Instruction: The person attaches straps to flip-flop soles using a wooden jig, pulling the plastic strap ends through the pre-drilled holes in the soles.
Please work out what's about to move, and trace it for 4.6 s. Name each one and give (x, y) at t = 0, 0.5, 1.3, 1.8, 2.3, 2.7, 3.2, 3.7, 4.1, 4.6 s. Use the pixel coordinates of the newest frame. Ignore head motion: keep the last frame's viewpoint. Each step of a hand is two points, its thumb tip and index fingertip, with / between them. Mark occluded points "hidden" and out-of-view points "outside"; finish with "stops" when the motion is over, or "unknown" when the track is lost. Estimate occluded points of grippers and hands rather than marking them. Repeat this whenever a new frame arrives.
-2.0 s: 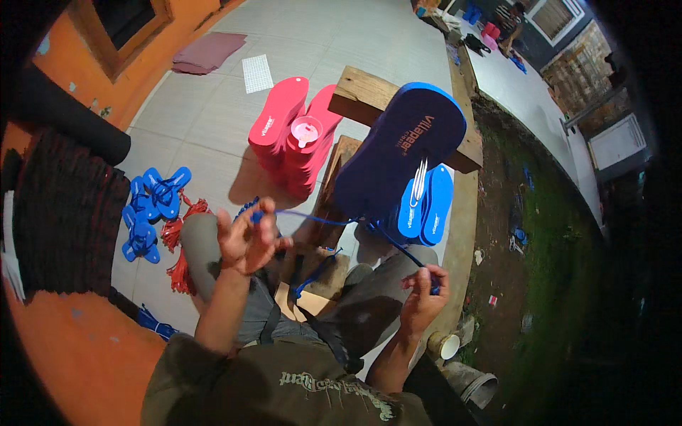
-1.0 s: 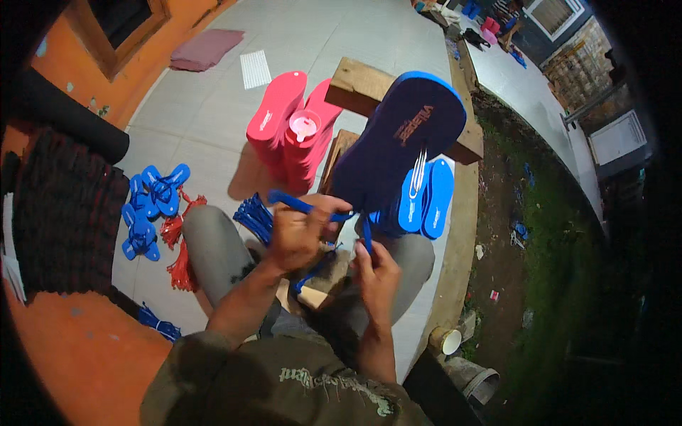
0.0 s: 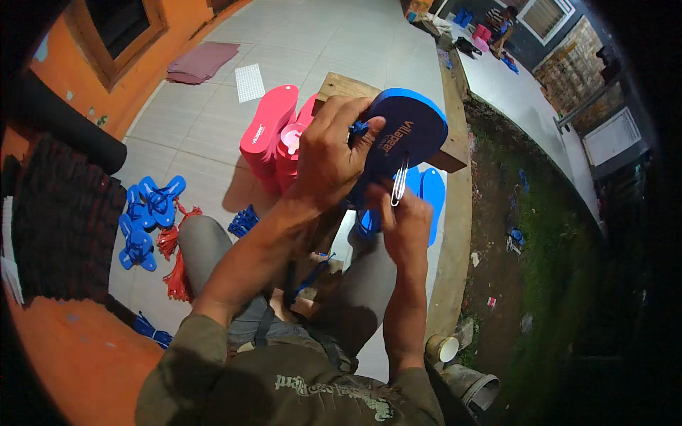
blue flip-flop sole: (390, 146) (392, 156) (387, 161) (388, 170) (379, 206) (357, 290) (389, 259) (410, 241) (403, 168) (405, 171)
blue flip-flop strap: (360, 208) (368, 205) (362, 210) (373, 215) (384, 223) hidden hidden hidden (351, 199) (346, 203)
left hand: (388, 116)/(374, 101) (410, 139)/(392, 123) (404, 128)/(395, 119) (376, 134)/(382, 132) (361, 213)/(366, 189) (381, 215)/(387, 186) (369, 256)/(377, 231) (381, 196)/(373, 187) (337, 183)/(324, 180) (296, 155)/(305, 153)
right hand: (385, 188)/(382, 185) (406, 217)/(381, 211) (402, 206)/(379, 216) (431, 163)/(428, 152) (411, 211)/(401, 193) (377, 223)/(378, 206) (392, 263)/(407, 251) (406, 210)/(423, 199) (414, 162)/(432, 151) (414, 166)/(431, 154)

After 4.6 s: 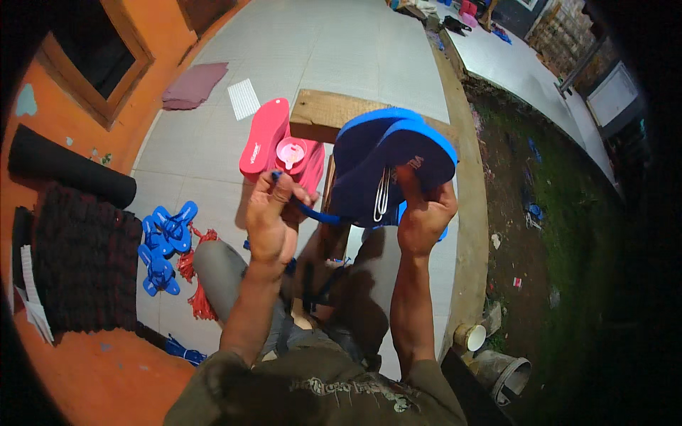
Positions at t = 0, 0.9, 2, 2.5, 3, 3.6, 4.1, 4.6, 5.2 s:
blue flip-flop sole: (394, 175) (396, 171) (356, 271) (326, 271) (336, 267) (266, 247) (315, 283) (314, 291) (314, 291)
blue flip-flop strap: (336, 219) (369, 223) hidden (316, 281) (317, 278) (260, 253) (312, 286) (309, 296) (309, 296)
blue flip-flop sole: (360, 149) (360, 149) (360, 149) (360, 149) (360, 149) (360, 149) (360, 149) (360, 149) (375, 159)
blue flip-flop strap: hidden hidden hidden hidden hidden (328, 278) (336, 269) (361, 218) (254, 209)
left hand: (280, 180)/(290, 175) (362, 204)/(361, 206) (340, 279)/(340, 256) (335, 301)/(324, 296) (273, 284)/(265, 266) (243, 239)/(234, 234) (313, 252)/(308, 250) (352, 222)/(355, 211) (374, 215)/(365, 210)
right hand: (400, 171)/(417, 154) (398, 172)/(406, 151) (354, 277)/(362, 258) (340, 279)/(336, 279) (384, 259)/(376, 248) (324, 277)/(338, 269) (330, 286)/(340, 277) (412, 158)/(428, 143) (393, 119)/(398, 119)

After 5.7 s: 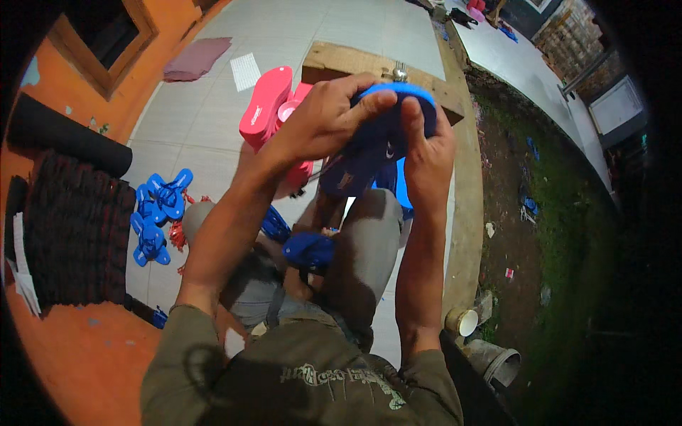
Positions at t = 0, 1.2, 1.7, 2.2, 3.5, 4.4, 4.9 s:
blue flip-flop sole: (373, 138) (305, 192) (365, 195) (380, 177) (370, 111) stops
blue flip-flop strap: (322, 174) (278, 281) hidden hidden (331, 173) (348, 178) (349, 182)
left hand: (395, 94)/(387, 96) (288, 196)/(292, 186) (364, 198)/(371, 187) (375, 170)/(368, 140) (237, 193)/(283, 158) (401, 58)/(385, 60) (407, 63)/(395, 70)
right hand: (407, 99)/(396, 102) (344, 242)/(357, 206) (386, 194)/(396, 178) (401, 176)/(407, 167) (431, 216)/(426, 208) (405, 173)/(381, 172) (401, 158)/(382, 171)

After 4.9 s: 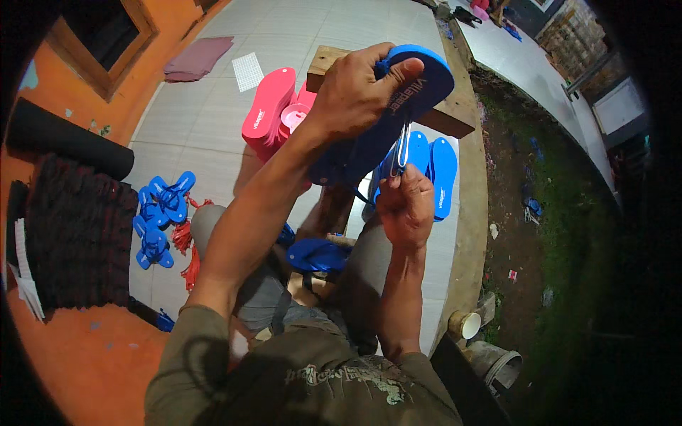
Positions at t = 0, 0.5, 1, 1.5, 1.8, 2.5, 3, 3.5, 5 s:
blue flip-flop sole: (384, 119) (396, 149) (385, 238) (405, 219) (426, 197) (424, 167) (410, 211) (406, 216) (421, 123)
blue flip-flop strap: (360, 196) (368, 234) (376, 270) (325, 216) (365, 201) (379, 231) (367, 241) (327, 213) (389, 172)
left hand: (427, 72)/(411, 77) (377, 126)/(372, 111) (364, 243)/(373, 218) (382, 208)/(387, 184) (394, 187)/(388, 170) (397, 158)/(386, 147) (379, 205)/(382, 183) (382, 200)/(389, 178) (392, 175)/(381, 167)
right hand: (415, 171)/(394, 184) (422, 151)/(413, 146) (399, 250)/(397, 225) (409, 210)/(420, 200) (422, 201)/(428, 190) (412, 169)/(436, 142) (404, 212)/(428, 195) (413, 212)/(425, 203) (423, 110)/(436, 96)

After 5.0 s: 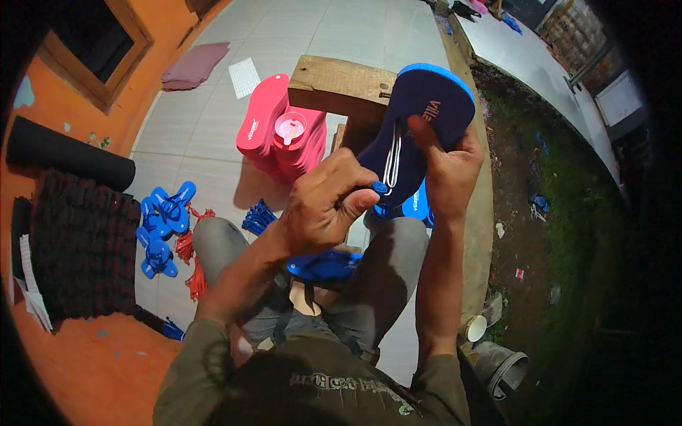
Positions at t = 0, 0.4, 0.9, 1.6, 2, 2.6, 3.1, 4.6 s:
blue flip-flop sole: (323, 266) (323, 266) (323, 266) (323, 266) (330, 264) (337, 262) (341, 261) (188, 231)
blue flip-flop strap: (317, 266) (317, 266) (317, 266) (317, 266) hidden hidden hidden (193, 254)
blue flip-flop sole: (413, 133) (417, 138) (409, 169) (345, 250) (325, 246) (313, 249) (229, 228) (227, 234)
blue flip-flop strap: (377, 192) (384, 205) hidden hidden (305, 257) (291, 260) (223, 248) (204, 250)
left hand: (378, 197)/(369, 186) (380, 169)/(370, 195) (399, 132)/(394, 123) (327, 242)/(327, 221) (292, 256)/(298, 243) (280, 255)/(284, 247) (189, 229)/(187, 216) (164, 257)/(174, 239)
right hand: (414, 120)/(429, 103) (414, 128)/(422, 106) (407, 162)/(418, 143) (370, 250)/(374, 237) (397, 244)/(380, 225) (385, 226)/(372, 210) (307, 256)/(306, 243) (423, 192)/(432, 188)

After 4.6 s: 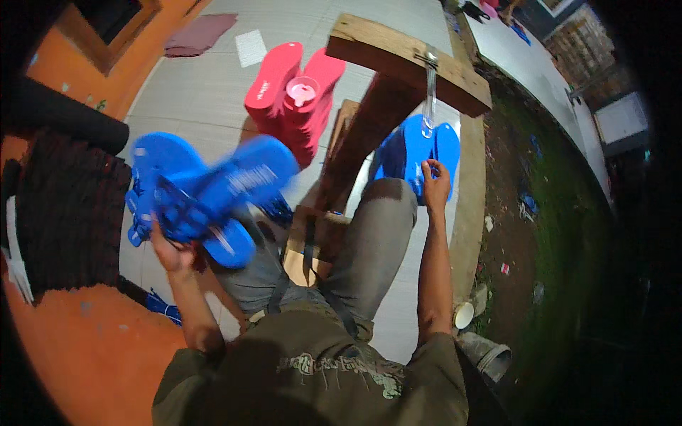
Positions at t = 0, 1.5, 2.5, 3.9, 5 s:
blue flip-flop sole: (183, 186) (149, 155) stops
blue flip-flop strap: (186, 211) (147, 154) stops
blue flip-flop sole: (227, 189) (144, 148) stops
blue flip-flop strap: (200, 204) (145, 151) stops
blue flip-flop sole: (444, 158) (372, 212) (406, 91) (400, 69) (400, 69)
blue flip-flop sole: hidden hidden hidden (406, 192) (408, 107)
left hand: (154, 216)/(165, 198) (366, 217)/(365, 188) (393, 70)/(343, 22) (390, 179)/(401, 149) (274, 202)/(273, 204)
right hand: (423, 166)/(430, 164) (394, 211)/(399, 188) (464, 110)/(494, 108) (423, 179)/(444, 164) (438, 170)/(424, 158)

